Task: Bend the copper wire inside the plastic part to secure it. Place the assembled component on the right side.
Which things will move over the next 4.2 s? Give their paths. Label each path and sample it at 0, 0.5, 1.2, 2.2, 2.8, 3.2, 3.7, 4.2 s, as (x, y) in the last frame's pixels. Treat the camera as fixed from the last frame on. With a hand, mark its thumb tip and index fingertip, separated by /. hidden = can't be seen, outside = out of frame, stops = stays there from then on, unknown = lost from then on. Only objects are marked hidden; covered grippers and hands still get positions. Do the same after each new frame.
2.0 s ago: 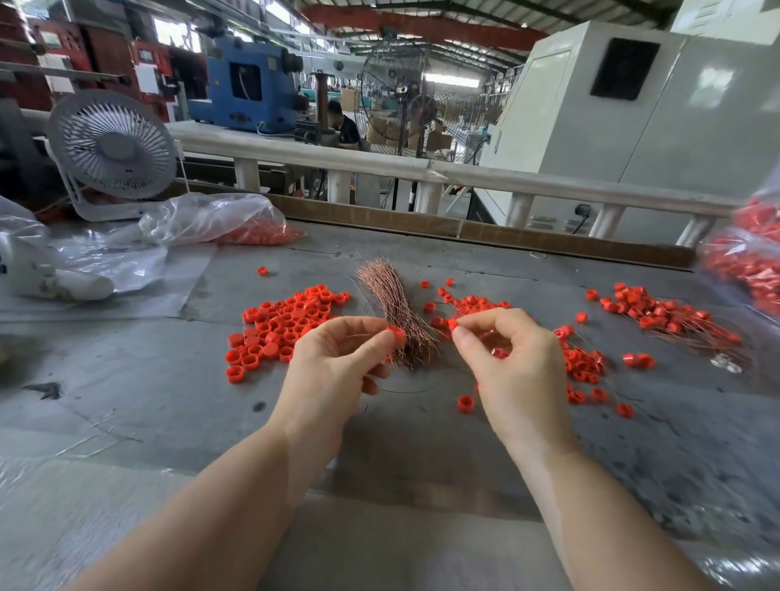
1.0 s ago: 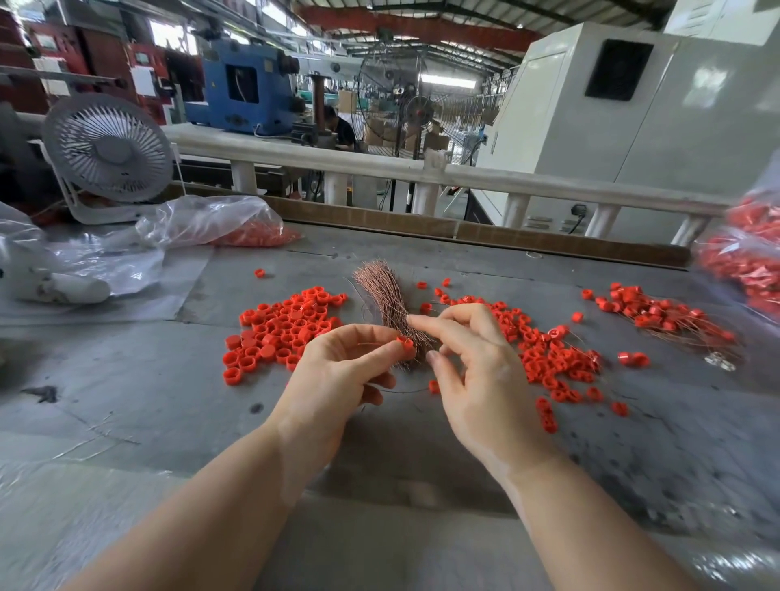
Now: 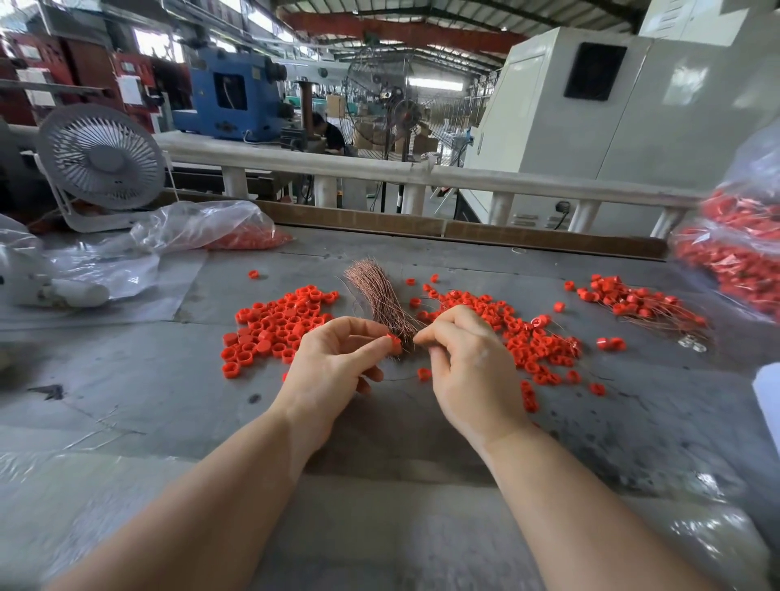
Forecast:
red plastic cap: (394, 344) (394, 349) (406, 328) (406, 346) (408, 334) stops
thin copper wire: (408, 338) (407, 321) (420, 319) (423, 329) stops
left hand: (391, 340)/(389, 336) (392, 344)/(388, 339) (402, 324)/(400, 321) (402, 342)/(400, 338) (402, 340)/(408, 332) stops
right hand: (438, 342)/(417, 340) (437, 317)/(415, 318) (449, 323)/(432, 315) (437, 332)/(421, 300) (421, 330)/(415, 326) (420, 330)/(412, 329) (423, 331)/(413, 327) (421, 331)/(412, 321)

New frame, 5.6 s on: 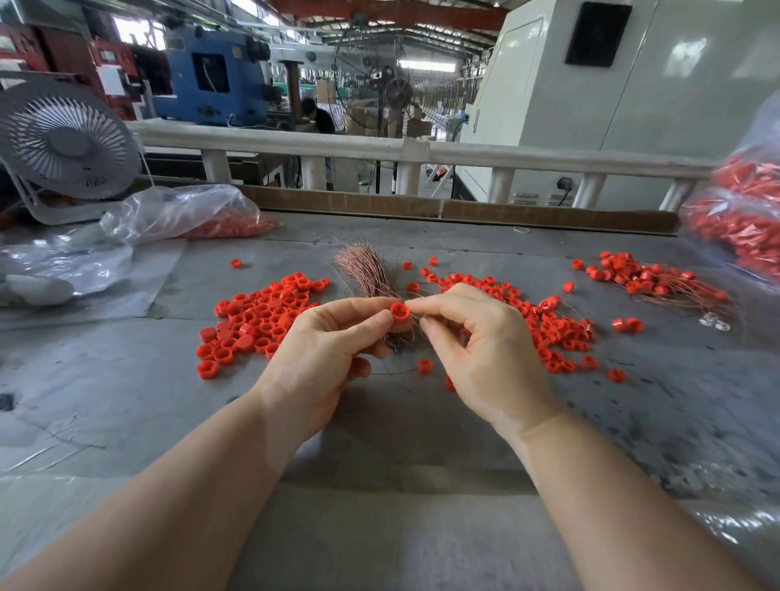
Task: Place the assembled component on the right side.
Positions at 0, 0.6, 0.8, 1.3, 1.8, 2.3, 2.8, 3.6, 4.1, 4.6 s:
left hand: (398, 318)/(411, 306) (392, 320)/(414, 305) (396, 322)/(416, 304) (399, 323)/(417, 308) (393, 320)/(415, 307) (403, 331)/(412, 310) (402, 327)/(412, 311) (404, 325)/(422, 309) (403, 323)/(423, 302) (407, 328)/(430, 307)

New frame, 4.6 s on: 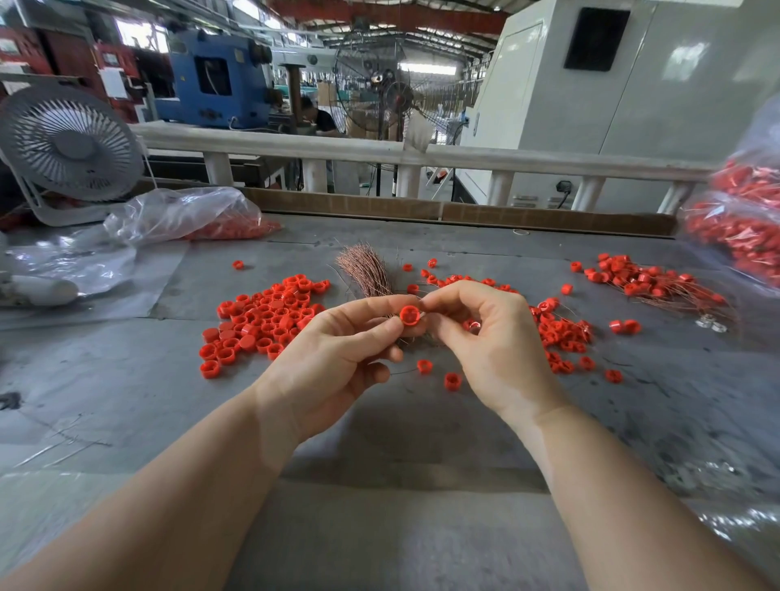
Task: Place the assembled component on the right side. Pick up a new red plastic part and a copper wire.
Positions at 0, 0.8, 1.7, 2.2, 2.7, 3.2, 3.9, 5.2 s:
red plastic cap: (409, 316) (408, 311) (409, 311) (407, 306) (393, 307) (395, 307) stops
red plastic insert: (424, 366) (424, 366) (424, 366) (424, 366) (424, 366) (421, 366) (416, 303) (403, 308)
thin copper wire: (423, 314) (419, 318) (414, 325) (409, 324) (407, 318) (411, 318) (415, 322) (411, 327)
left hand: (406, 329)/(429, 308) (403, 324)/(427, 310) (401, 320)/(426, 306) (402, 317)/(424, 303) (392, 314)/(401, 301) (392, 313)/(404, 304) (405, 317)/(413, 302) (405, 315)/(410, 299)
right hand: (417, 312)/(409, 308) (412, 314)/(420, 307) (407, 318)/(411, 311) (403, 318)/(409, 322) (433, 340)/(420, 333) (417, 350)/(413, 351) (418, 304)/(416, 297) (413, 310)/(404, 306)

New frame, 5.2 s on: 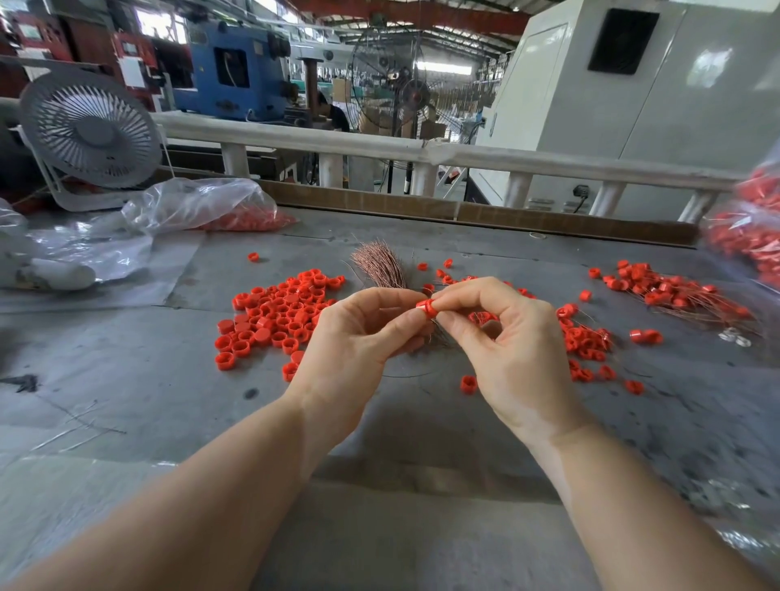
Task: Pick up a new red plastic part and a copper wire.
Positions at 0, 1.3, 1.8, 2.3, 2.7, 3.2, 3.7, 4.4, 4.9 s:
red plastic cap: (423, 308) (425, 307) (424, 307) (424, 308) (425, 311) (429, 312) (428, 314) (438, 318) (447, 318)
red plastic insert: (430, 307) (433, 305) (431, 306) (431, 307) (432, 309) (436, 309) (433, 312) (444, 316) (452, 317)
left hand: (427, 315)/(433, 299) (429, 311)/(433, 299) (429, 315)/(432, 298) (427, 314)/(438, 304) (426, 319)/(436, 309) (431, 324)/(446, 305) (430, 326)/(435, 311) (433, 317)/(450, 321) (436, 321)/(459, 319)
right hand: (434, 310)/(427, 305) (436, 305)/(433, 300) (437, 311)/(429, 306) (433, 313)/(427, 309) (436, 312)/(429, 314) (439, 311)/(432, 312) (435, 314)/(426, 315) (434, 323)/(444, 319) (442, 323)/(457, 324)

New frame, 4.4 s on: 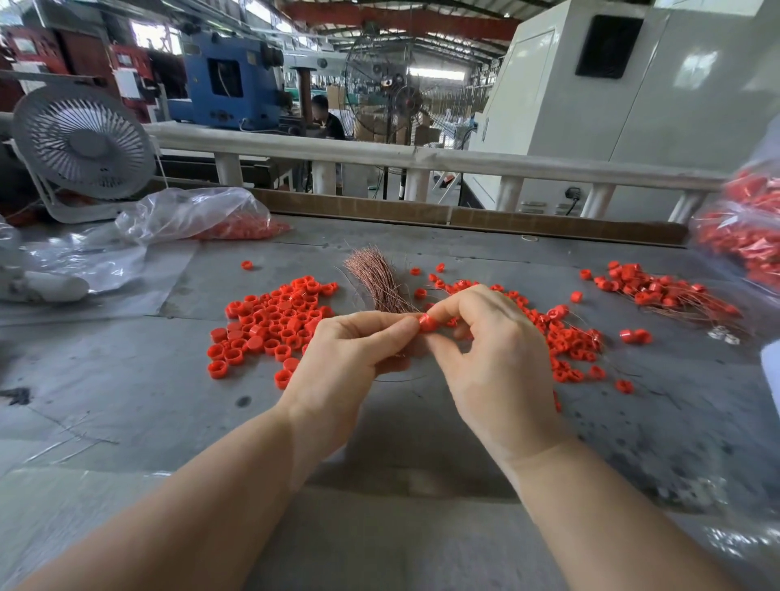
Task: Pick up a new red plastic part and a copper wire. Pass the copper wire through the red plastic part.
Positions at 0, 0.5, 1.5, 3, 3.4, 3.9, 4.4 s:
left hand: (421, 323)/(438, 325) (423, 326)/(447, 323) (415, 319)/(440, 320) (419, 326)/(428, 312) (419, 325)/(426, 311) (420, 326)/(434, 318) (420, 328)/(427, 314)
right hand: (424, 328)/(433, 324) (431, 328)/(446, 328) (430, 322)/(434, 318) (428, 314)/(423, 320) (431, 313)/(428, 319) (430, 312)/(426, 321) (431, 319)/(427, 326)

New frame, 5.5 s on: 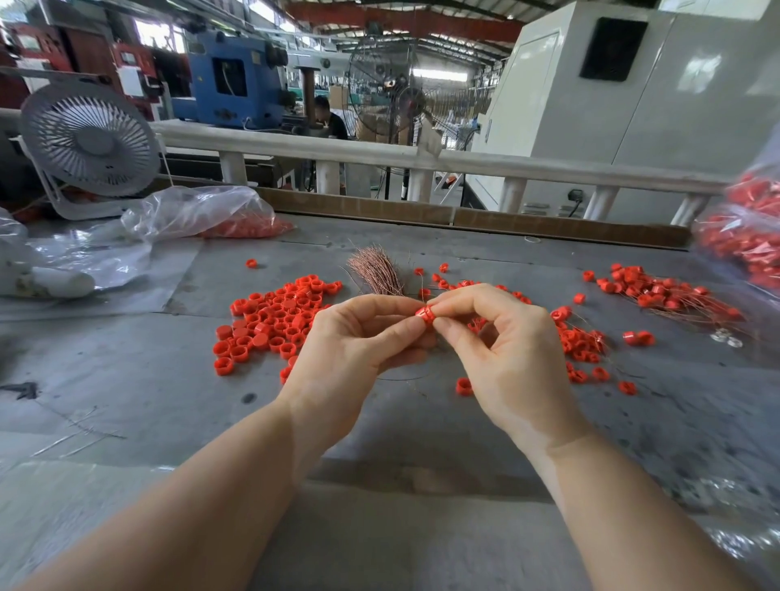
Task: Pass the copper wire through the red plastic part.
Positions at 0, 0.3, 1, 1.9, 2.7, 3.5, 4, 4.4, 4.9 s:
thin copper wire: (424, 296) (426, 299) (428, 302) (428, 300) hidden hidden (419, 308) (431, 297) (428, 317)
left hand: (423, 326)/(432, 309) (423, 327)/(435, 314) (424, 326)/(442, 313) (423, 327)/(434, 305) (414, 334)/(444, 320) (428, 330)/(443, 333) (421, 325)/(425, 330) (421, 321)/(435, 301) (416, 312)/(431, 302)
right hand: (436, 316)/(426, 316) (434, 316)/(424, 318) (434, 313)/(425, 315) (433, 313)/(425, 314) (432, 325)/(435, 322) (432, 323)/(440, 326) (417, 330)/(434, 315) (436, 314)/(444, 305) (434, 317)/(433, 313)

